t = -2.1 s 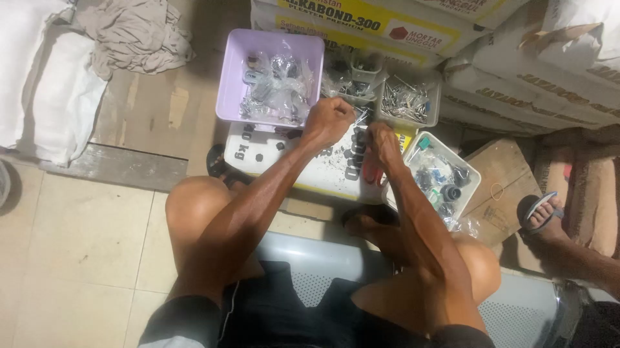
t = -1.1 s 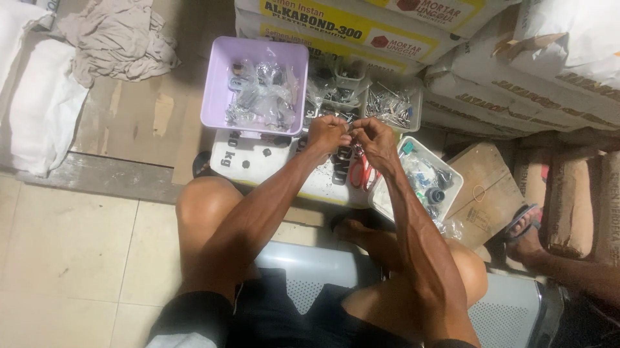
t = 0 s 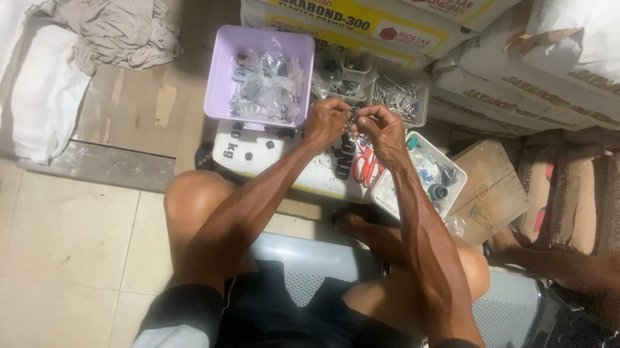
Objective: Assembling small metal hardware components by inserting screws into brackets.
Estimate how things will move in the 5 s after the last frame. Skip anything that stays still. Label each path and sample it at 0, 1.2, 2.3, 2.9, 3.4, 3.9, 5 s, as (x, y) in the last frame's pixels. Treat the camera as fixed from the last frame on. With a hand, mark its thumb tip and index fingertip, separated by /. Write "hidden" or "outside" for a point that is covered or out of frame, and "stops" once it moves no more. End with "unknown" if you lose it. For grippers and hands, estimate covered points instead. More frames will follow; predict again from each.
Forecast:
small dark metal bracket: (353, 113) (330, 115) (329, 112) (333, 109) (343, 111) (346, 115) (332, 111)
left hand: (348, 112)/(353, 107) (337, 117)/(340, 117) (332, 110)/(332, 107) (330, 107)/(333, 104) (342, 116)/(346, 115) (347, 117)/(355, 114) (337, 117)/(342, 115)
right hand: (356, 121)/(355, 113) (347, 142)/(349, 141) (361, 144)/(360, 144) (345, 121)/(347, 122) (349, 122)/(346, 119) (347, 119)/(347, 110) (367, 150)/(368, 144)

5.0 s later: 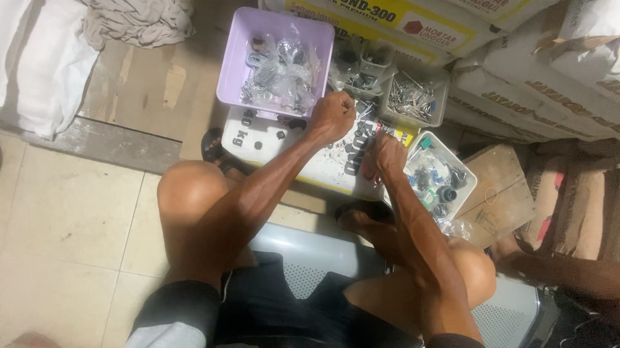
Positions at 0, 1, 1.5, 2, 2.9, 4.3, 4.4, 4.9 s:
small dark metal bracket: (348, 104) (361, 99) (355, 104) (354, 97) (369, 102) (353, 89) (354, 91) (359, 96)
left hand: (353, 111)/(358, 109) (360, 96)/(360, 91) (358, 109)/(360, 104) (354, 99)/(359, 96) (364, 104)/(371, 105) (355, 91)/(358, 91) (357, 95)/(359, 94) (357, 99)/(363, 96)
right hand: (379, 146)/(381, 140) (357, 151)/(356, 149) (368, 121)/(361, 127) (377, 108)/(373, 121) (374, 110)/(366, 120) (347, 133)/(347, 126) (350, 128)/(352, 127) (361, 98)/(359, 100)

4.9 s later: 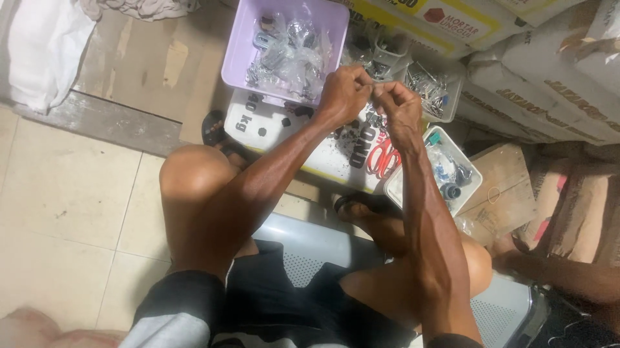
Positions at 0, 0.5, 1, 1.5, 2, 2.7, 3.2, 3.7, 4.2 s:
small dark metal bracket: (372, 86) (353, 86) (353, 90) (382, 102) (385, 105) (389, 89) (392, 96) (372, 71) (364, 69)
silver screw: hidden hidden (382, 96) (384, 105) (387, 109) (398, 97) (395, 95) hidden hidden
left hand: (370, 89)/(377, 86) (357, 90)/(363, 92) (358, 94)/(363, 93) (375, 104)/(381, 104) (380, 110)/(384, 116) (386, 85)/(391, 91) (394, 102)/(396, 103) (371, 76)/(374, 75) (365, 70)/(368, 72)
right hand: (375, 89)/(372, 90) (376, 112)/(374, 106) (380, 103)/(381, 100) (386, 111)/(382, 112) (389, 118)/(384, 115) (412, 105)/(406, 100) (397, 96)/(394, 99) (384, 113)/(383, 110) (378, 111)/(377, 108)

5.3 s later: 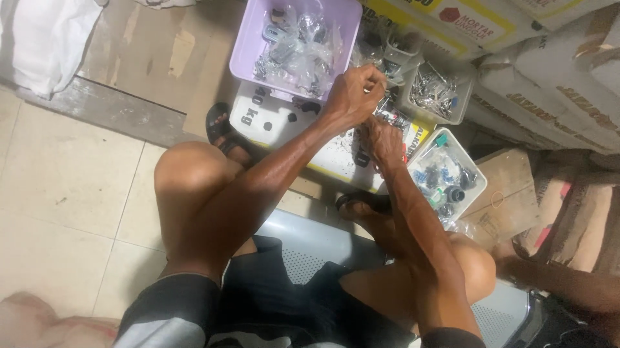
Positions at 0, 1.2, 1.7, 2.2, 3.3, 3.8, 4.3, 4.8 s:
small dark metal bracket: (380, 85) (401, 95) (401, 100) (398, 92) (374, 58) (381, 67) (387, 58) (389, 68)
left hand: (382, 85)/(388, 83) (399, 92)/(400, 86) (399, 100)/(405, 100) (394, 90)/(399, 90) (375, 56)/(377, 56) (382, 71)/(383, 71) (386, 56)/(387, 63) (389, 69)/(388, 75)
right hand: (367, 127)/(370, 129) (415, 110)/(410, 117) (410, 113)/(400, 115) (397, 111)/(409, 84) (378, 108)/(379, 107) (382, 110)/(382, 105) (364, 115)/(368, 113) (360, 126)/(365, 119)

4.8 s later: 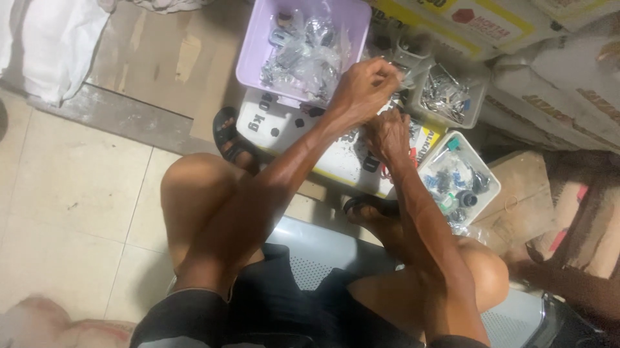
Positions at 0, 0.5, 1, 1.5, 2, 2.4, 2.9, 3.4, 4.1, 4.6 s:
small dark metal bracket: (399, 76) (402, 86) (391, 94) (417, 103) (418, 99) (410, 113) (417, 93) (400, 99) (398, 87) hidden
silver screw: hidden hidden (396, 113) (426, 107) (422, 104) (414, 115) (422, 97) hidden hidden hidden
left hand: (399, 77)/(398, 83) (401, 86)/(401, 88) (392, 93)/(390, 99) (419, 101)/(414, 102) (415, 97)/(416, 97) (399, 115)/(412, 119) (411, 86)/(410, 91) (399, 99)/(403, 101) (398, 87)/(398, 91) (367, 148)/(365, 149)
right hand: (369, 131)/(373, 124) (374, 141)/(371, 128) (393, 113)/(391, 123) (429, 102)/(425, 115) (434, 108)/(427, 114) (418, 115)/(412, 117) (425, 109)/(432, 88) (396, 123)/(399, 121) (411, 118)/(404, 119) (404, 126)/(403, 132)

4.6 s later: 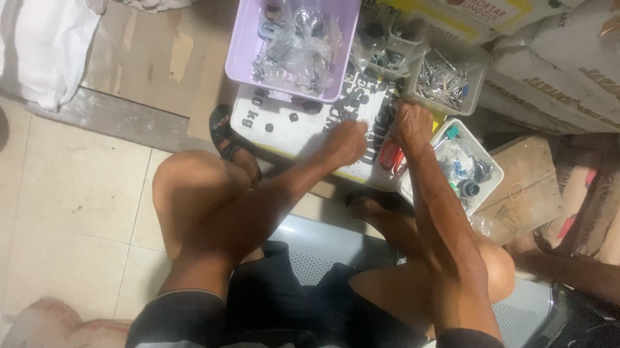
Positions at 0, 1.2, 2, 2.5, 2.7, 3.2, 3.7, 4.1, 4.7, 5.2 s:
small dark metal bracket: hidden (356, 106) (379, 104) (389, 100) (397, 93) (401, 100) (400, 77) (395, 45) (384, 47) (390, 58)
silver screw: hidden hidden (388, 109) (395, 104) (401, 98) (404, 106) hidden hidden hidden hidden
left hand: (363, 138)/(361, 139) (356, 122)/(353, 126) (379, 103)/(385, 100) (388, 98)/(392, 106) (391, 87)/(397, 90) (400, 100)/(401, 104) (399, 81)/(396, 90) (392, 41)/(396, 48) (384, 46)/(391, 49) (389, 56)/(394, 56)
right hand: (400, 114)/(400, 120) (403, 128)/(412, 112) (391, 121)/(385, 121) (396, 110)/(393, 109) (401, 109)/(408, 95) (401, 110)/(409, 107) (399, 117)/(400, 123) (366, 117)/(364, 100) (376, 101)/(373, 88) (365, 110)/(363, 97)

